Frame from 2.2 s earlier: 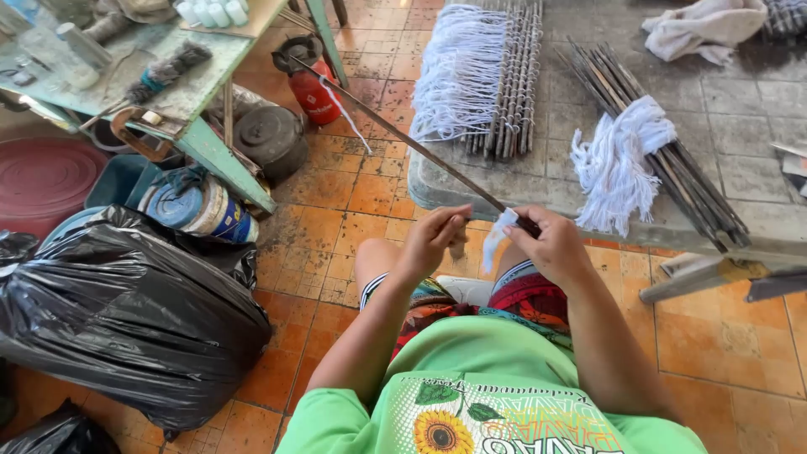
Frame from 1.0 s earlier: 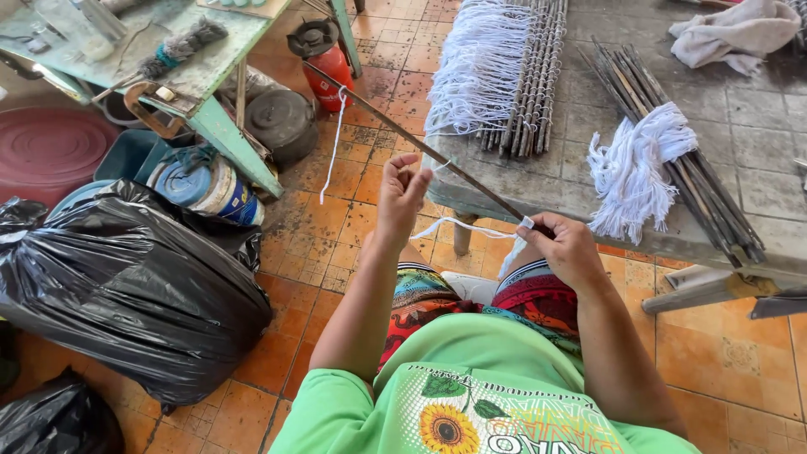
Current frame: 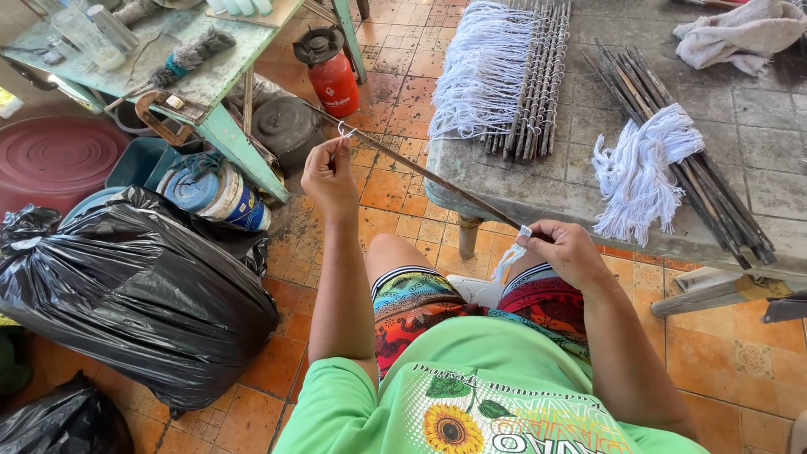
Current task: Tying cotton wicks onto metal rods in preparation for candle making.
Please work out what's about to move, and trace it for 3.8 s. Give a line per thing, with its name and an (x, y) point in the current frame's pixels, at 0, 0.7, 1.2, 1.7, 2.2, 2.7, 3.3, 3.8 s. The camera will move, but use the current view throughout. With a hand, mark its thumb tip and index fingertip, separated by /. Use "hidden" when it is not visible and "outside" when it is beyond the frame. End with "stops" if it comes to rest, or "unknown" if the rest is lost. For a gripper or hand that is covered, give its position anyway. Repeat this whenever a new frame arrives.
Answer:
thin metal rod: (425, 173) (432, 162) (433, 145) (431, 120) (415, 163) (412, 172) (418, 147) (410, 130)
small bunch of white cotton wicks: (512, 253) (524, 251) (517, 234) (510, 239) (508, 250) (497, 257) (509, 247) (501, 232)
left hand: (345, 139)/(346, 144) (387, 265)/(377, 261) (494, 221)/(513, 218) (507, 239)/(507, 230) (410, 169)/(414, 174) (342, 153)/(345, 156) (413, 273)/(416, 268) (484, 227)/(499, 219)
right hand: (523, 239)/(519, 241) (529, 237)/(526, 239) (523, 234)/(519, 218) (518, 222)/(515, 223) (511, 241)/(510, 243) (506, 241)/(506, 246) (520, 231)/(520, 230) (508, 231)/(505, 225)

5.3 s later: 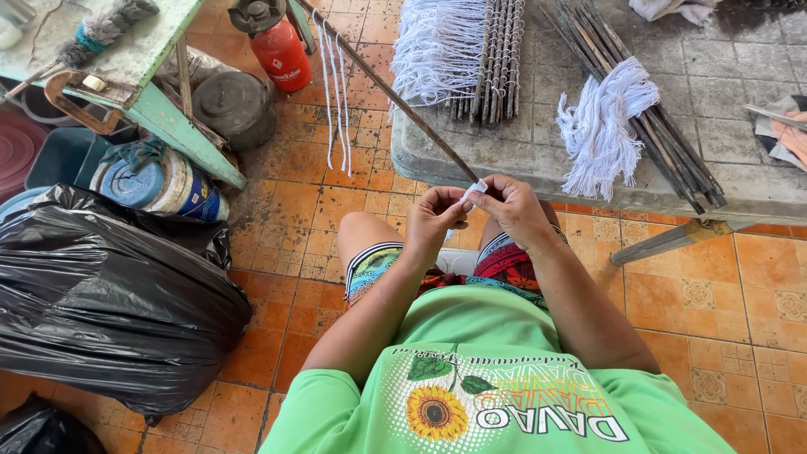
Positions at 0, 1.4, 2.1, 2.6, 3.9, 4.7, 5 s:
thin metal rod: (393, 97) (372, 126) (368, 165) (396, 151) (405, 175) (421, 137) (382, 125)
small bunch of white cotton wicks: (469, 199) (465, 226) (464, 234) (496, 215) (505, 224) (527, 208) (498, 198)
left hand: (471, 201)/(465, 194) (420, 172)/(409, 166) (326, 155)/(329, 158) (325, 242)/(327, 237) (322, 174)/(324, 184) (344, 236)/(348, 233) (428, 200)/(435, 190)
right hand: (466, 190)/(468, 189) (471, 212)/(475, 214) (466, 224)/(468, 224) (508, 190)/(512, 203) (519, 208)/(521, 217) (544, 186)/(550, 198) (509, 181)/(506, 180)

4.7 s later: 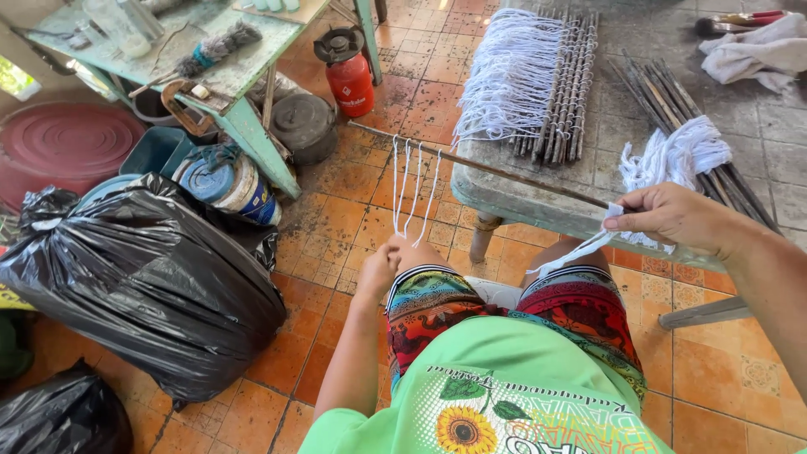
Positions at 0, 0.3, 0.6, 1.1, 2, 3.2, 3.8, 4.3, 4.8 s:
thin metal rod: (489, 169) (459, 153) (440, 141) (437, 162) (446, 133) (439, 130) (425, 143) (422, 148) (448, 98)
small bunch of white cotton wicks: (585, 247) (559, 232) (548, 218) (537, 247) (551, 222) (535, 225) (519, 230) (534, 234) (552, 217)
left hand: (397, 252)/(400, 250) (489, 227)/(495, 219) (551, 225)/(547, 206) (417, 167)/(423, 173) (494, 237)/(499, 227) (449, 272)/(453, 266) (524, 210)/(521, 207) (409, 165)/(413, 167) (451, 244)/(454, 235)
right hand: (605, 228)/(610, 240) (574, 218)/(569, 217) (555, 210)/(553, 211) (551, 224)/(554, 224) (560, 204)/(559, 208) (555, 202)/(555, 195) (535, 204)/(538, 203) (542, 210)/(545, 211) (572, 185)/(575, 185)

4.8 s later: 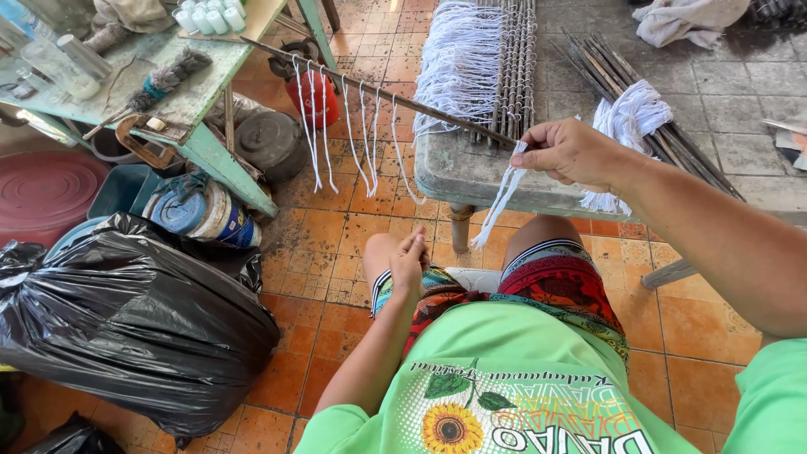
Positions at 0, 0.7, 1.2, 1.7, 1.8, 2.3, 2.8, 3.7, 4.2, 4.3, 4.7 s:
thin metal rod: (385, 95) (372, 142) (372, 128) (373, 116) (369, 122) (375, 135) (386, 109) (366, 115) (366, 117) (373, 113) (359, 117)
small bunch of white cotton wicks: (503, 195) (499, 205) (498, 209) (499, 201) (493, 207) (506, 208) (509, 199) (488, 196) (473, 198) (473, 209) (492, 205)
left hand: (419, 237)/(422, 228) (438, 164)/(445, 169) (399, 186)/(403, 176) (467, 201)/(467, 197) (492, 191)/(488, 168) (402, 160)/(409, 163) (448, 250)/(450, 245) (466, 170)/(468, 168) (420, 187)/(424, 181) (415, 222)/(419, 215) (473, 201)/(470, 188)
right hand: (515, 162)/(520, 162) (500, 187)/(507, 187) (503, 180)/(509, 180) (503, 175)/(506, 173) (499, 177)/(500, 174) (510, 184)/(512, 184) (518, 171)/(522, 171) (499, 175)/(501, 175) (494, 177)/(501, 177) (502, 174)/(507, 173) (488, 178)/(494, 178)

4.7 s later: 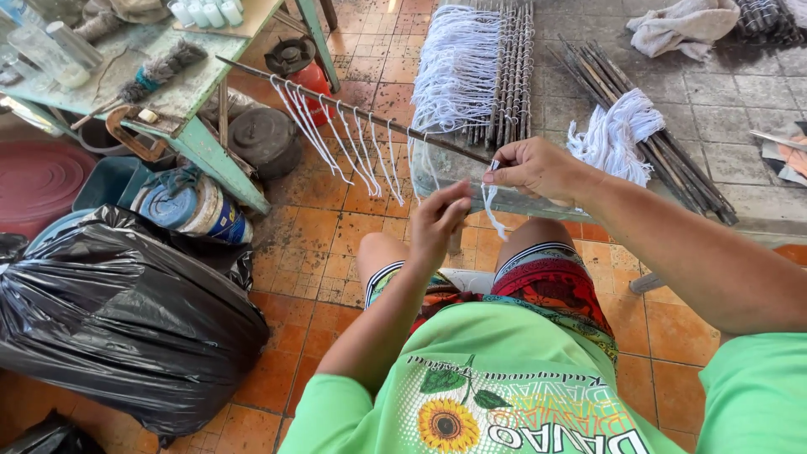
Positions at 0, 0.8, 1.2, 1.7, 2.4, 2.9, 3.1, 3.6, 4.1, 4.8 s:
thin metal rod: (359, 112) (372, 94) (379, 91) (374, 83) (369, 92) (372, 90) (371, 107) (374, 109) (389, 86) (380, 98)
small bunch of white cotton wicks: (489, 204) (475, 198) (485, 178) (480, 178) (372, 150) (376, 138) (376, 154) (375, 153) (394, 134) (379, 148)
left hand: (470, 200)/(468, 187) (435, 228)/(445, 227) (468, 184)/(476, 167) (483, 179)/(482, 174) (446, 164)/(451, 167) (467, 173)/(470, 179) (441, 158)/(447, 161) (433, 188)/(440, 184) (428, 210)/(432, 211) (461, 176)/(468, 168)
right hand: (486, 178)/(492, 178) (503, 165)/(495, 164) (502, 151)/(487, 156) (493, 168)/(493, 165) (484, 175)/(485, 173) (483, 169)/(483, 169) (482, 175)/(486, 177) (482, 173)/(486, 176) (506, 160)/(499, 161) (501, 162)/(495, 168)

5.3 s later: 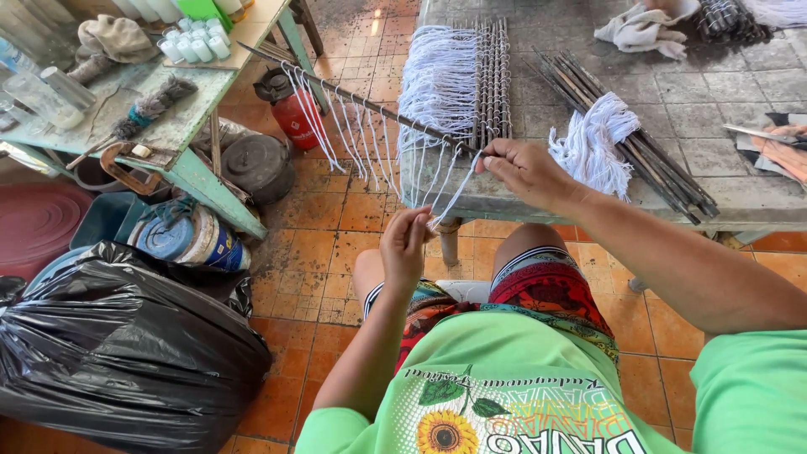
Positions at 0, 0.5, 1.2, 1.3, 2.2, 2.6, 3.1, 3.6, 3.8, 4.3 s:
thin metal rod: (361, 101) (361, 103) (350, 119) (342, 123) (356, 97) (340, 113) (355, 92) (372, 117) (358, 121) (332, 145)
small bunch of white cotton wicks: (372, 145) (366, 156) (356, 166) (354, 168) (363, 154) (358, 163) (374, 147) (380, 160) (365, 158) (343, 159)
left hand: (421, 218)/(427, 210) (467, 189)/(467, 184) (440, 179)/(444, 179) (439, 180)/(443, 180) (461, 187)/(464, 186) (436, 178)/(440, 175) (462, 212)/(467, 208) (459, 239)/(463, 243) (453, 185)/(455, 177) (398, 172)/(396, 176)
right hand: (490, 161)/(480, 171) (481, 176)/(478, 174) (475, 182)/(474, 181) (475, 182)/(471, 182) (484, 164)/(465, 144) (474, 171)/(454, 146) (495, 138)/(472, 126) (481, 132)/(463, 124) (454, 150)/(446, 128) (430, 186)/(438, 153)

